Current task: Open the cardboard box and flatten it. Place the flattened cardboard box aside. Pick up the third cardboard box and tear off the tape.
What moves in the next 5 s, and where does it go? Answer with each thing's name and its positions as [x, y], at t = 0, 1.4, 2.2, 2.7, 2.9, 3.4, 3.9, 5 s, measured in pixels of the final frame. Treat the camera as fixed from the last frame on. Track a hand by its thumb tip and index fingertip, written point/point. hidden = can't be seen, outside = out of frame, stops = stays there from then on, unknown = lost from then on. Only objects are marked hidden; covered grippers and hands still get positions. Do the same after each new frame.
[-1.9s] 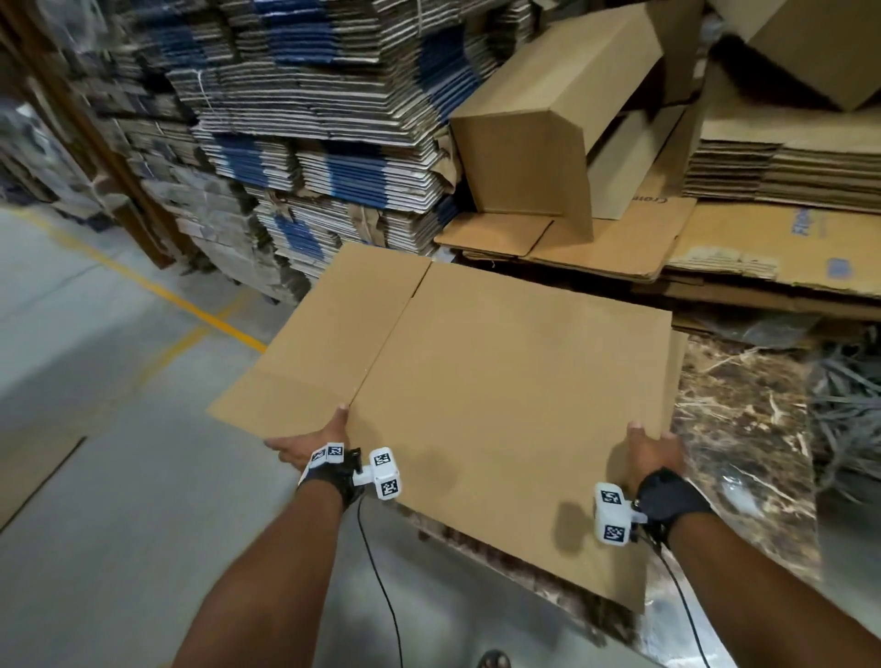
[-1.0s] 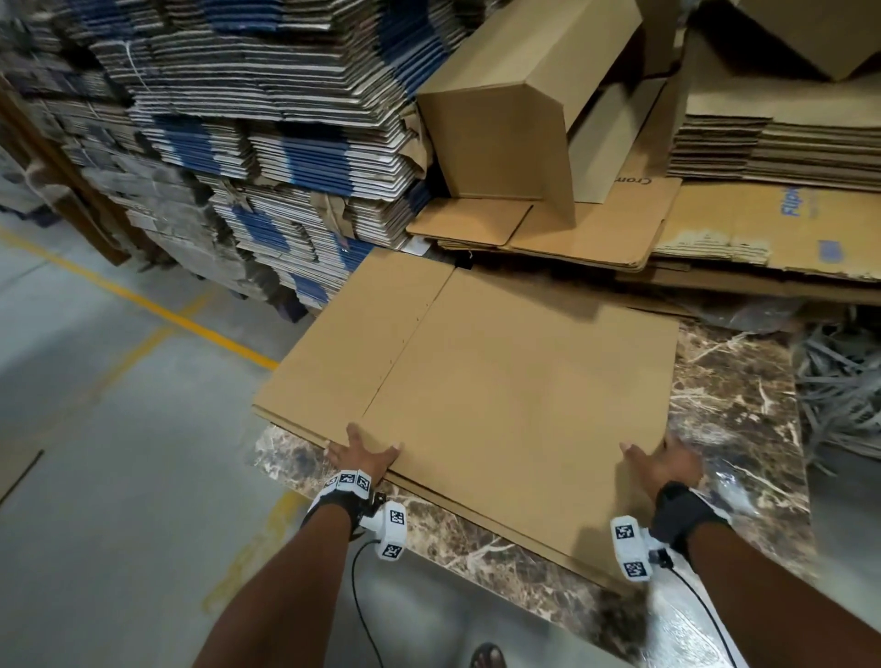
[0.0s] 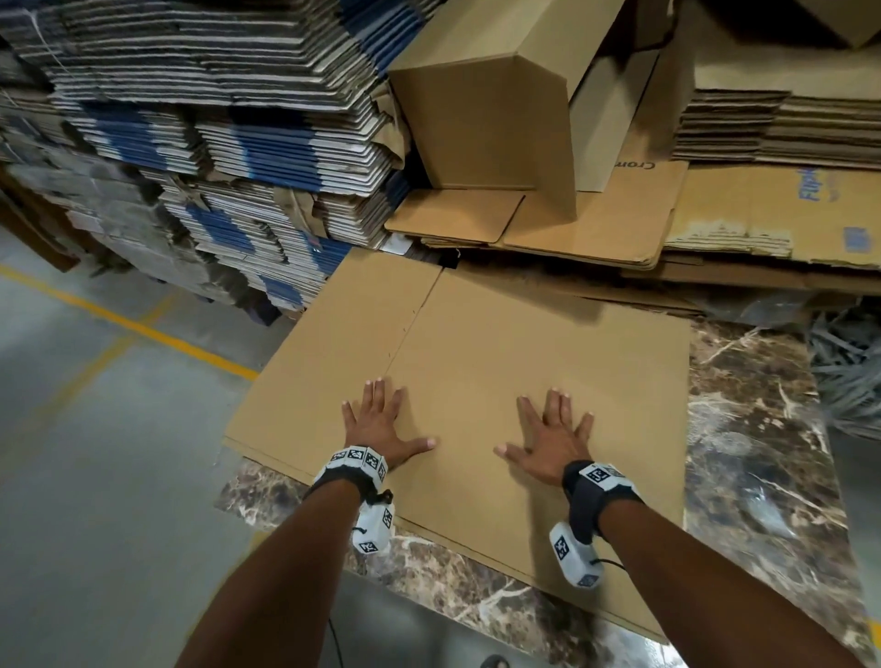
flattened cardboard box: [475, 399] [497, 377] stops
long brown cardboard box: [516, 83] [516, 83] [514, 71] [552, 140] [560, 171] [604, 189] [602, 179] [613, 148]
left hand: [435, 439]/[398, 386] [448, 128]/[432, 145] [405, 82]/[393, 120] [434, 109]/[407, 143] [428, 128]/[411, 180] [583, 223]/[570, 223] [572, 186]/[573, 182] [444, 102]/[430, 118]
right hand: [500, 445]/[525, 395] [595, 159]/[606, 149] [581, 98]/[585, 113] [781, 72]/[749, 104] [847, 113]/[818, 132] [807, 228]/outside [658, 274]/[774, 175] outside/[850, 159]

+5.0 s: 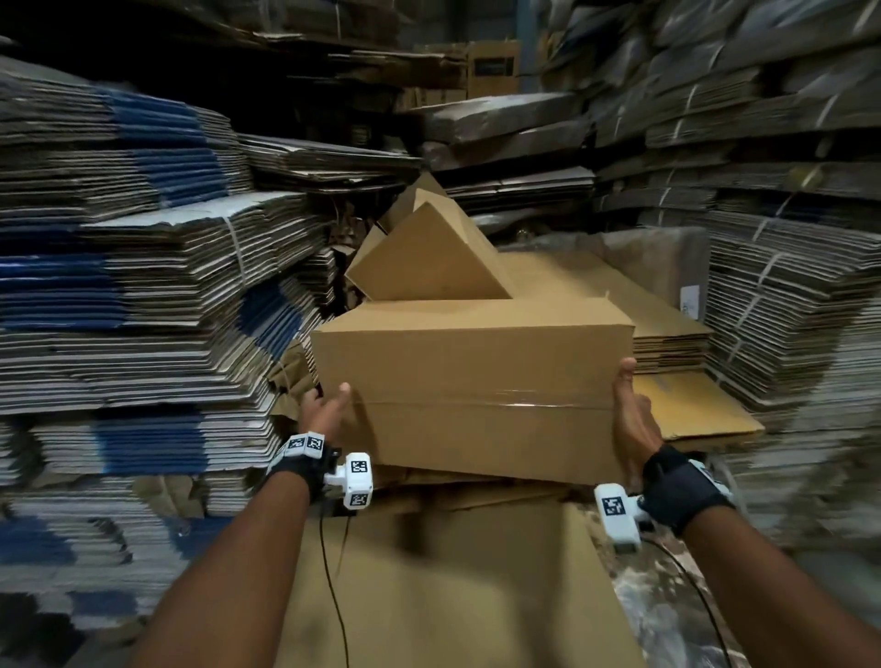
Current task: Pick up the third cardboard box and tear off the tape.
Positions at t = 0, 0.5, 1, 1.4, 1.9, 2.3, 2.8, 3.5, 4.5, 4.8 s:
long brown cardboard box: [475, 386] [485, 386] [456, 583] [404, 644] outside outside [526, 648] [539, 609] [544, 623] [543, 644]
clear packing tape strip: [482, 401] [478, 346] [420, 513] [397, 556] [454, 586] hidden hidden outside outside outside
left hand: [349, 382]/[333, 392] [336, 378]/[264, 353] [269, 603]/[178, 580] [216, 620]/[130, 600] [484, 629]/[395, 525] [587, 557]/[528, 460] outside/[505, 563] outside/[497, 568] outside/[502, 564] [588, 626]/[516, 551]
right hand: [634, 357]/[624, 392] [648, 382]/[664, 355] [635, 563]/[643, 505] outside/[627, 549] outside/[621, 578] outside/[592, 620] [604, 647]/[578, 625] [567, 630]/[549, 626] [577, 654]/[582, 661] [611, 655]/[615, 667]

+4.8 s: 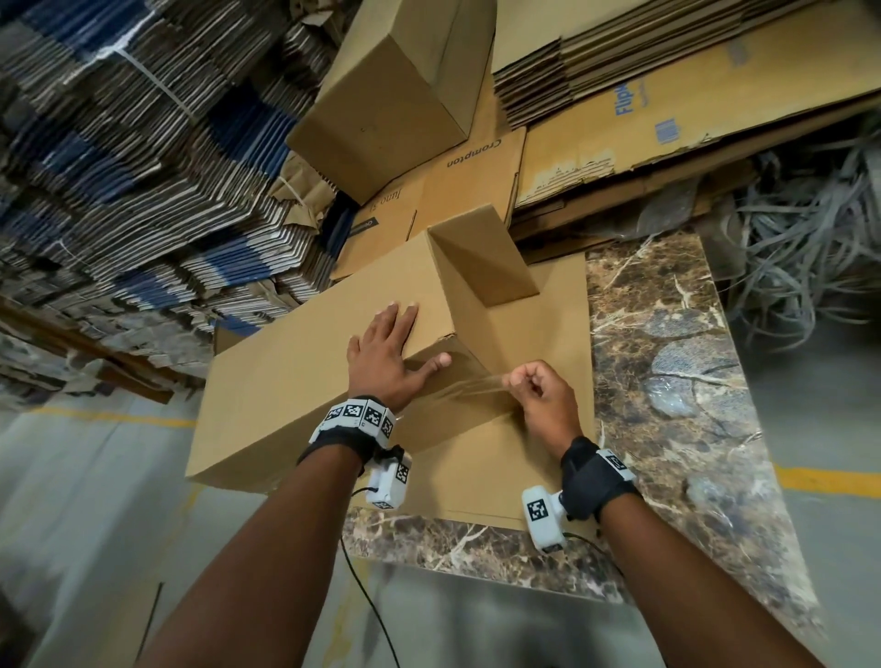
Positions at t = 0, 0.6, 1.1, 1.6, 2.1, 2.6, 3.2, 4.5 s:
long brown cardboard box: [355, 361] [349, 386] [339, 402] [328, 410] [329, 437] [335, 446] [332, 421] [342, 420]
clear packing tape strip: [468, 388] [464, 405] [443, 422] [396, 444] [489, 495] [487, 461] [450, 429] [466, 497]
left hand: [446, 353]/[412, 303] [428, 339]/[415, 301] [265, 521]/[247, 433] [256, 552]/[254, 463] [358, 558]/[328, 493] [402, 545]/[353, 511] [395, 517]/[349, 493] [398, 500]/[356, 475]
right hand: [512, 375]/[512, 383] [497, 411]/[502, 413] [457, 446]/[464, 451] [430, 467]/[439, 477] [554, 489]/[555, 466] [503, 493]/[518, 487] [427, 464]/[454, 448] [478, 512]/[480, 478]

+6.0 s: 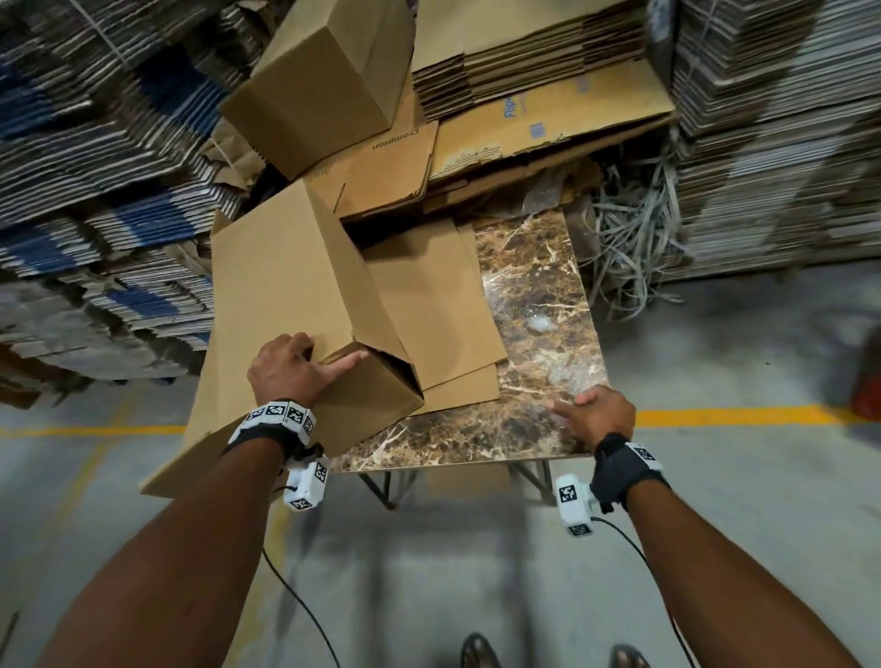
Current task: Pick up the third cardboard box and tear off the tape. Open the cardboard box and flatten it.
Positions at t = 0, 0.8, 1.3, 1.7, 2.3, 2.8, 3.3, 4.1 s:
long brown cardboard box: [296, 317] [290, 327] [276, 326] [273, 330] [256, 331] [159, 332] [30, 260] [261, 373]
clear packing tape strip: [567, 399] [567, 376] [574, 414] stops
left hand: [364, 353]/[314, 353] [367, 362]/[319, 366] [358, 346]/[305, 345] [282, 401]/[236, 374] [202, 407]/[190, 390] [35, 412]/[30, 431] outside [279, 404]/[256, 377]
right hand: [543, 400]/[574, 410] [579, 380]/[576, 387] [429, 384]/[422, 380] [383, 423]/[378, 445] [312, 444]/[321, 468] [216, 403]/[275, 397] [178, 364]/[236, 306] [357, 365]/[374, 321]

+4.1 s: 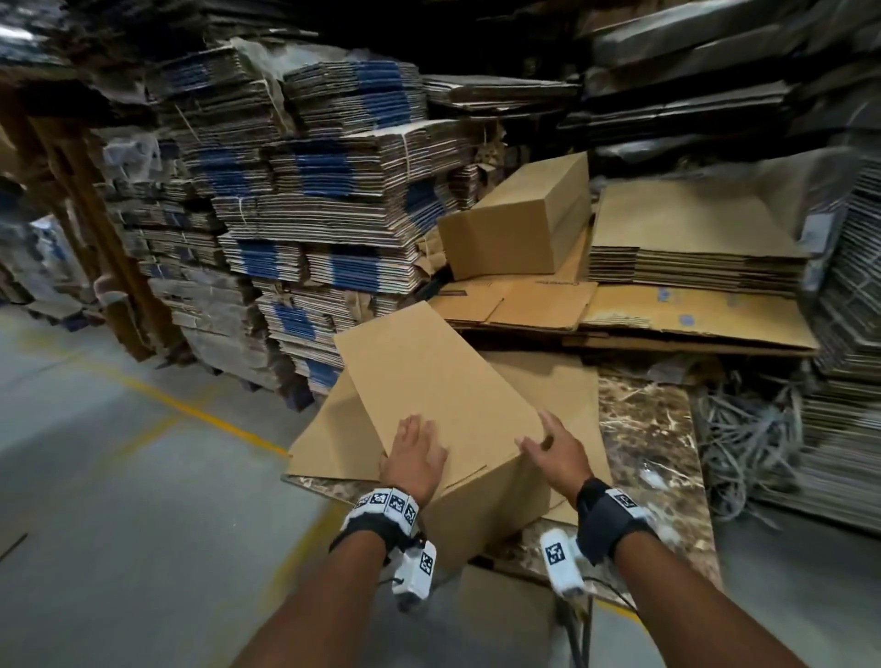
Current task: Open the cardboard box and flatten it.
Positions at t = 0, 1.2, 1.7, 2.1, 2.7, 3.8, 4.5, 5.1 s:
left hand: [445, 443]/[430, 415] [443, 476]/[412, 444] [439, 466]/[391, 447] [333, 431]/[316, 418] [377, 461]/[370, 482] [369, 454]/[370, 492] [404, 471]/[407, 484] [431, 440]/[423, 404]
right hand: [519, 439]/[538, 412] [494, 453]/[527, 451] [481, 457]/[516, 458] [483, 457]/[517, 459] [468, 449]/[509, 433] [531, 457]/[585, 476] [509, 437]/[567, 418] [504, 448]/[504, 453]

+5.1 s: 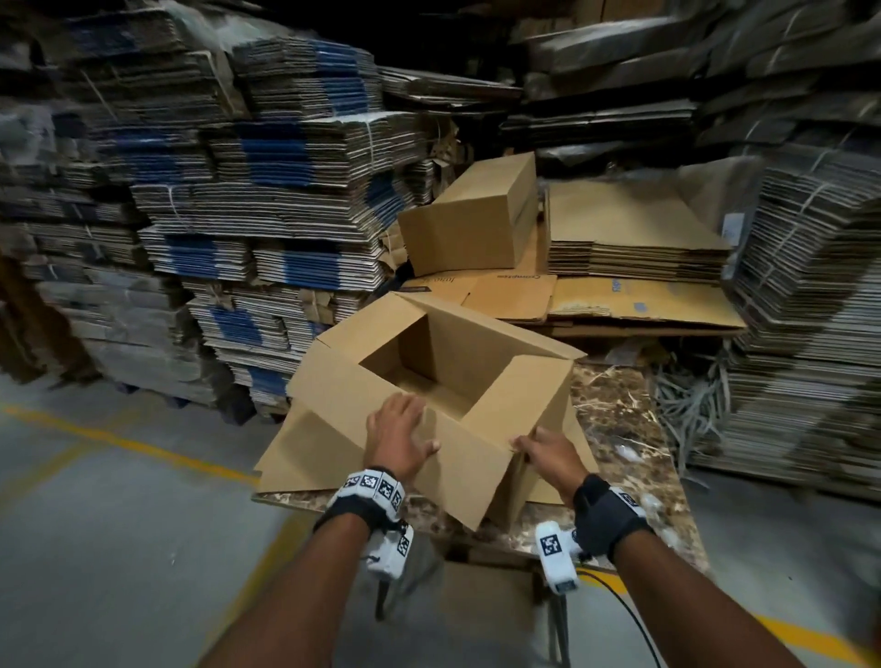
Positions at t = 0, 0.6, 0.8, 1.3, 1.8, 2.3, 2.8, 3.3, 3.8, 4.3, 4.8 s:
long brown cardboard box: [440, 399] [420, 394] [414, 394] [415, 398] [429, 399] [443, 398] [436, 395] [435, 396] [432, 401] [426, 406] [382, 350]
left hand: [439, 436]/[425, 400] [449, 449]/[429, 442] [448, 455]/[429, 448] [445, 434]/[434, 440] [445, 428]/[434, 429] [450, 425]/[442, 431] [367, 385]/[339, 365] [346, 363]/[322, 350] [296, 384]/[289, 406] [289, 393]/[282, 412] [198, 367]/[199, 394]
right hand: [513, 437]/[513, 441] [499, 410]/[557, 385] [470, 414]/[544, 366] [506, 368]/[525, 383] [566, 428]/[562, 444] [489, 423]/[481, 414] [473, 436]/[469, 435] [478, 427]/[474, 427] [474, 432]/[472, 434] [538, 402]/[580, 394] [533, 361]/[532, 364]

